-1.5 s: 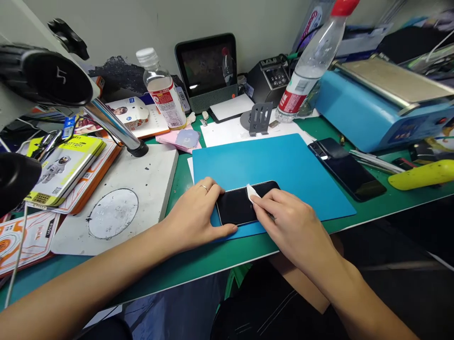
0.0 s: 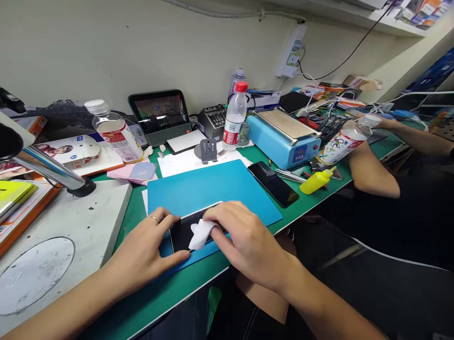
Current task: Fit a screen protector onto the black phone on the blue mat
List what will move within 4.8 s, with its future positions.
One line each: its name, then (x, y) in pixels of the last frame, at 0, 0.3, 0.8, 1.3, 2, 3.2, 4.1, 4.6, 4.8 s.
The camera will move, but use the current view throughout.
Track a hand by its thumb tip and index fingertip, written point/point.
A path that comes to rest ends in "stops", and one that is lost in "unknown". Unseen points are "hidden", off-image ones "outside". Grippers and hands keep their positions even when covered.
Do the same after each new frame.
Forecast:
black phone with silver edges: (193, 231) (202, 226) (200, 224) (201, 225) (203, 225) (196, 224) (204, 222) (203, 225) (198, 226)
white cleaning cloth: (201, 233) (230, 195) (230, 248) (223, 209) (199, 230) (207, 230) (175, 221) (198, 234) (217, 227)
left hand: (188, 247)/(181, 226) (187, 246)/(180, 224) (187, 246)/(180, 225) (187, 247)/(180, 224) (187, 247)/(180, 223) (181, 235)/(179, 207) (151, 229)/(175, 198) (179, 230)/(183, 212) (189, 243)/(183, 214)
right hand: (214, 222)/(202, 222) (235, 193)/(230, 195) (240, 241)/(224, 226) (226, 207)/(212, 204) (185, 285)/(194, 228) (199, 285)/(205, 230) (138, 296)/(172, 216) (183, 303)/(194, 234) (206, 278)/(215, 225)

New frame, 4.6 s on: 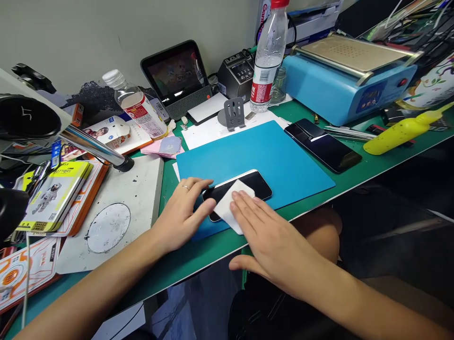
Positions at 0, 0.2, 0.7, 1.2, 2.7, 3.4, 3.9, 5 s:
white cleaning cloth: (233, 204) (254, 197) (252, 191) (251, 170) (269, 193) (279, 182) (270, 178) (263, 188)
left hand: (214, 200)/(215, 183) (224, 212)/(215, 185) (222, 216)/(216, 183) (220, 214)/(215, 183) (231, 216)/(218, 181) (230, 208)/(219, 190) (231, 212)/(218, 192) (231, 214)/(214, 190)
right hand: (225, 264)/(229, 204) (246, 245)/(251, 195) (263, 203)/(256, 185) (268, 171)/(256, 163) (256, 200)/(248, 160) (263, 190)/(264, 157) (260, 197)/(257, 165) (254, 203)/(251, 166)

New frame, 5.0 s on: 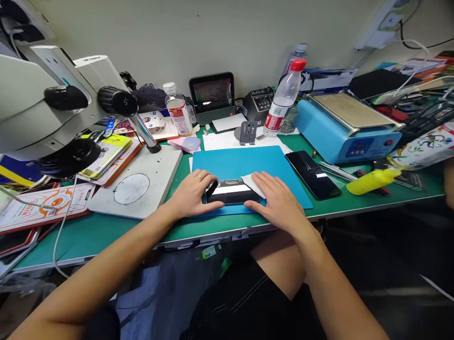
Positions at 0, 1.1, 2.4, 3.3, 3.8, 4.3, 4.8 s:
black phone with silver edges: (233, 192) (222, 191) (226, 167) (226, 168) (227, 168) (225, 168) (223, 169)
white cleaning cloth: (252, 185) (241, 161) stops
left hand: (224, 202)/(216, 183) (211, 204)/(209, 182) (229, 184)/(225, 140) (230, 186)/(225, 140) (230, 187)/(226, 142) (229, 184)/(225, 142) (228, 183)/(225, 142)
right hand: (244, 200)/(249, 174) (222, 203)/(217, 177) (232, 181)/(231, 154) (226, 168)/(228, 160) stops

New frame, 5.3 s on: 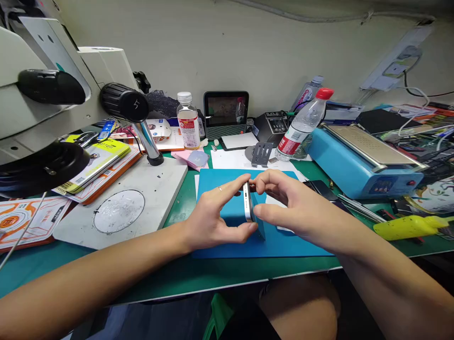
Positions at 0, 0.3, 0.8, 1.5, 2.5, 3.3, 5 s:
black phone with silver edges: (251, 207) (250, 207) (247, 208) (241, 210) (247, 211) (264, 216) (249, 221)
white cleaning cloth: (279, 210) (279, 210) (279, 210) (279, 210) (279, 210) (279, 210) (290, 210)
clear glass screen protector: hidden hidden (252, 208) (248, 210) (252, 212) (282, 181) (253, 176)
left hand: (254, 226)/(257, 175) (253, 225)/(257, 176) (246, 223)/(250, 181) (245, 224)/(247, 187) (246, 224)/(253, 185) (255, 231)/(257, 183) (225, 238)/(230, 203)
right hand: (256, 210)/(261, 195) (255, 209)/(261, 195) (252, 207)/(256, 195) (245, 209)/(246, 194) (257, 235)/(264, 209) (265, 160)/(253, 171) (296, 212)/(295, 209)

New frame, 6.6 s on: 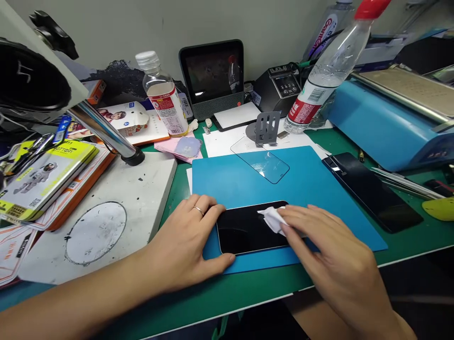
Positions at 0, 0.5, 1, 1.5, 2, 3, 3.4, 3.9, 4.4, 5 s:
white cleaning cloth: (274, 219) (281, 224) (246, 233) (246, 223) (242, 248) (271, 236) (253, 238) (242, 235) (235, 234) (229, 227)
left hand: (232, 248)/(226, 216) (232, 251)/(225, 216) (232, 250)/(226, 218) (231, 250)/(226, 216) (233, 252)/(225, 215) (233, 253)/(224, 216) (233, 253)/(222, 218) (233, 253)/(222, 220) (233, 253)/(222, 220) (243, 292)/(223, 194)
right hand: (292, 228)/(281, 217) (295, 221)/(290, 206) (230, 302)/(236, 238) (235, 275)/(238, 227) (274, 234)/(269, 236) (285, 259)/(279, 254) (259, 263)/(248, 238) (246, 254)/(238, 234) (244, 247)/(233, 228) (231, 245)/(223, 226)

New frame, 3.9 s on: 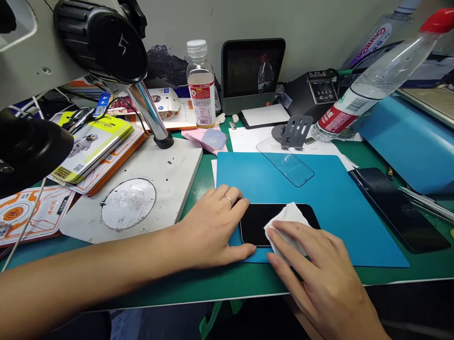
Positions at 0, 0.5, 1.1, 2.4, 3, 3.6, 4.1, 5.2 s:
black phone with silver edges: (277, 225) (278, 225) (284, 226) (287, 229) (292, 233) (284, 229) (288, 231) (281, 231)
white cleaning cloth: (287, 227) (279, 225) (265, 216) (277, 222) (277, 202) (326, 229) (327, 218) (328, 223)
yellow squeeze bottle: outside outside outside outside outside outside outside (387, 263)
left hand: (255, 246)/(244, 214) (256, 246)/(245, 214) (269, 282)/(249, 190) (266, 279)/(257, 199) (260, 238)/(257, 195) (266, 246)/(258, 205) (264, 242)/(259, 207) (255, 247)/(253, 210)
right hand: (271, 248)/(263, 229) (269, 242)/(258, 223) (256, 238)/(248, 219) (268, 270)/(265, 227) (233, 253)/(264, 202) (328, 264)/(317, 233) (348, 231)/(331, 215) unknown

